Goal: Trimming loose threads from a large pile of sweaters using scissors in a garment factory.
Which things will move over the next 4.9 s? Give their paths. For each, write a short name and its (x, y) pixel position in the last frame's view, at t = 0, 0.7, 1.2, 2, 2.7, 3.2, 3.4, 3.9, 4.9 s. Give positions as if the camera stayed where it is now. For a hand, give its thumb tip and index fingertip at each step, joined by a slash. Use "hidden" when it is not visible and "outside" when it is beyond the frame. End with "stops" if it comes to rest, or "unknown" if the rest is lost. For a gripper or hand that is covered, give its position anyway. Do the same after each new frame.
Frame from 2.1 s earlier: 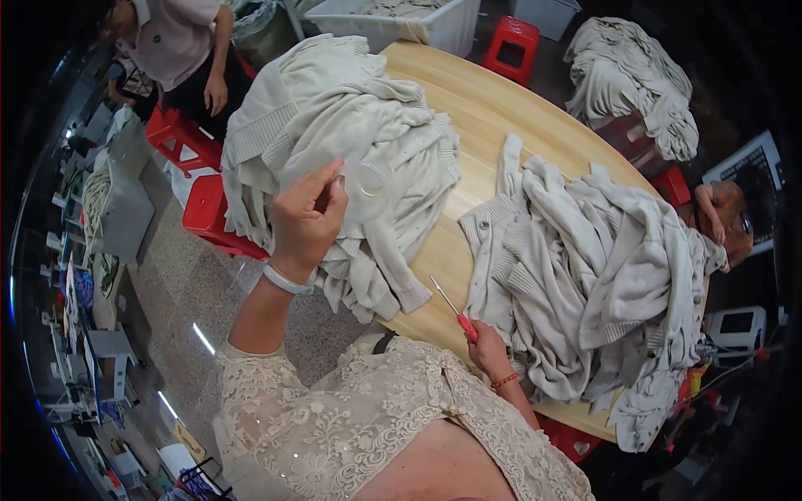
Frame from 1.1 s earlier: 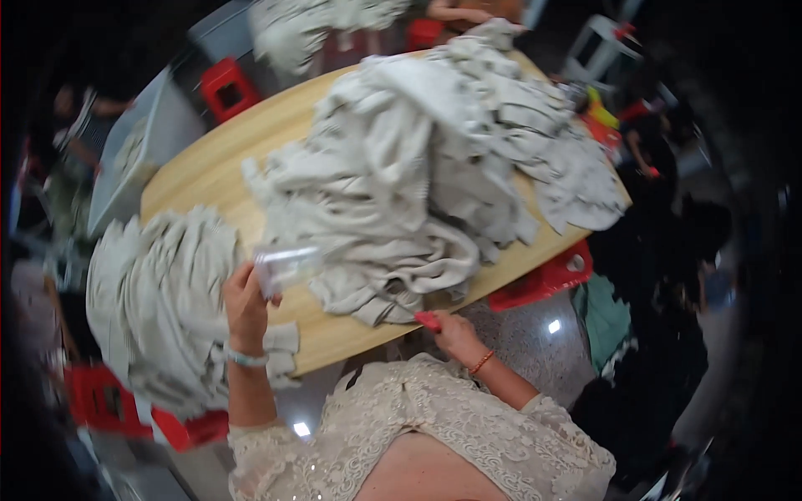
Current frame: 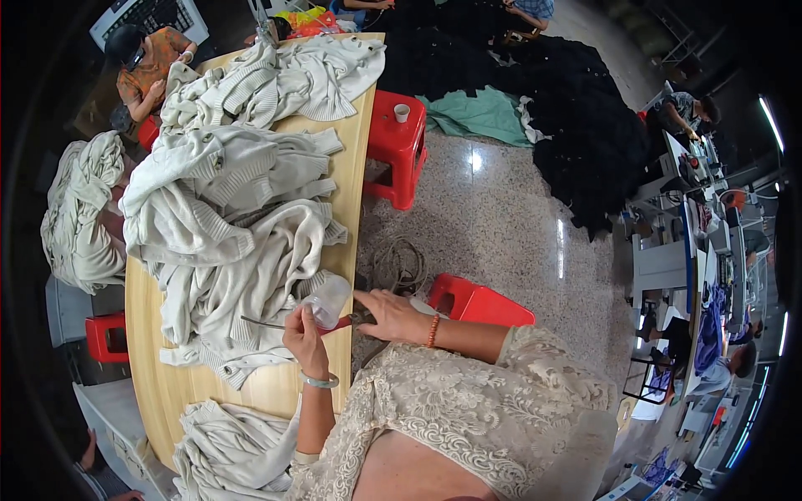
clear plastic cup: (326, 301) (368, 267) (391, 226) hidden hidden hidden hidden hidden hidden
red-handled scissors: (313, 329) (335, 285) (340, 268) (377, 261) (329, 306) (316, 303) (324, 330) (326, 349) (319, 297)
light grey buttoned sweater: (226, 332) (226, 332) (226, 332) (226, 332) (226, 332) (273, 338) (266, 353) (259, 368) (258, 344)
left hand: (306, 306)/(310, 304) (344, 274)/(341, 266) (336, 270)/(336, 260) (355, 242)/(345, 235) (298, 347)/(274, 332) (269, 360)/(263, 351) (266, 380)/(264, 375) (225, 418)/(228, 418) (245, 339)/(220, 345)
right hand: (360, 331)/(356, 292) (376, 279)/(370, 243) (386, 236)/(396, 218) (397, 269)/(381, 257) (342, 299)/(332, 294) (329, 305)/(322, 300) (337, 334)/(330, 330) (341, 352)/(336, 344) (331, 299)/(308, 290)

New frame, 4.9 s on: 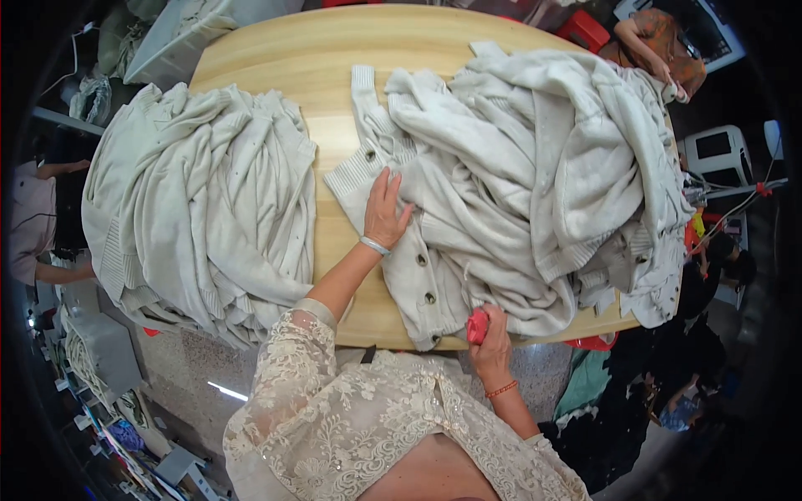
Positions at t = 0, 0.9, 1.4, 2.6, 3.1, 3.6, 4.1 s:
red-handled scissors: (476, 322) (432, 236) (463, 299) (479, 369) (481, 349) (473, 343) (454, 321)
light grey buttoned sweater: (414, 238) (410, 239) (415, 250) (413, 258) (414, 259) (417, 259) (404, 254)
left hand: (411, 208)/(401, 175) (414, 205)/(404, 170) (420, 242)/(413, 210) (432, 327)/(432, 307) (434, 318)/(429, 300) (429, 303)/(428, 295) (411, 292)/(401, 267)
right hand: (473, 333)/(485, 313) (438, 257)/(448, 254) (470, 321)/(479, 315) (498, 380)/(502, 373) (496, 365)/(496, 353) (488, 360)/(490, 351) (469, 335)/(466, 324)

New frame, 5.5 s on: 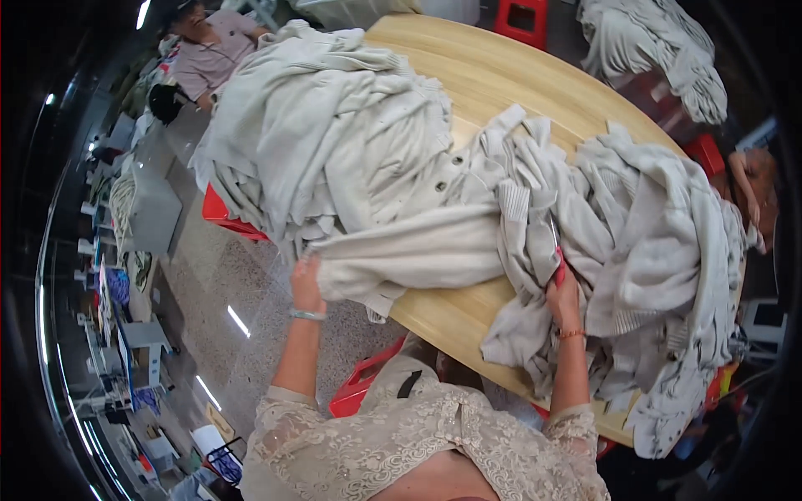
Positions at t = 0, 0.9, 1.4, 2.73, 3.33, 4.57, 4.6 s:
red-handled scissors: (559, 258) (552, 170) (536, 202) (528, 241) (527, 245) (503, 258) (504, 259)
light grey buttoned sweater: (439, 225) (446, 237) (450, 230) (445, 234) (450, 230) (454, 238) (455, 239)
left hand: (318, 256)/(321, 251) (396, 329)/(397, 321) (484, 264)/(484, 241) (463, 178)/(466, 156) (475, 151)/(465, 137) (456, 249)/(452, 238) (454, 250)/(452, 241)
right hand: (555, 274)/(558, 253) (547, 196)/(550, 174) (530, 225)/(530, 216) (521, 263)/(526, 249) (520, 264)/(527, 253) (500, 277)/(506, 265) (500, 279)/(507, 267)

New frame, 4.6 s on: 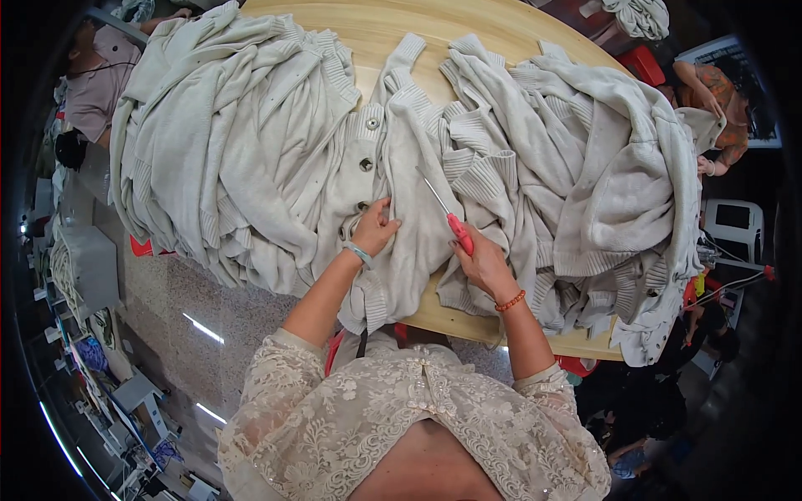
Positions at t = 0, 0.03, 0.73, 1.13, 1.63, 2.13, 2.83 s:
red-handled scissors: (454, 222) (455, 223) (419, 316) (422, 311) (425, 276) (413, 234) (419, 209)
left hand: (400, 219)/(393, 206) (399, 220)/(393, 209) (368, 252)/(371, 251) (360, 272)/(350, 262) (387, 224)/(383, 196) (395, 228)/(392, 202) (387, 138)/(383, 130)
right hand: (455, 244)/(459, 228) (455, 245)/(460, 229) (438, 331)/(444, 318) (438, 338)/(439, 320) (436, 299)/(441, 281) (426, 254)/(438, 248) (424, 234)/(434, 224)

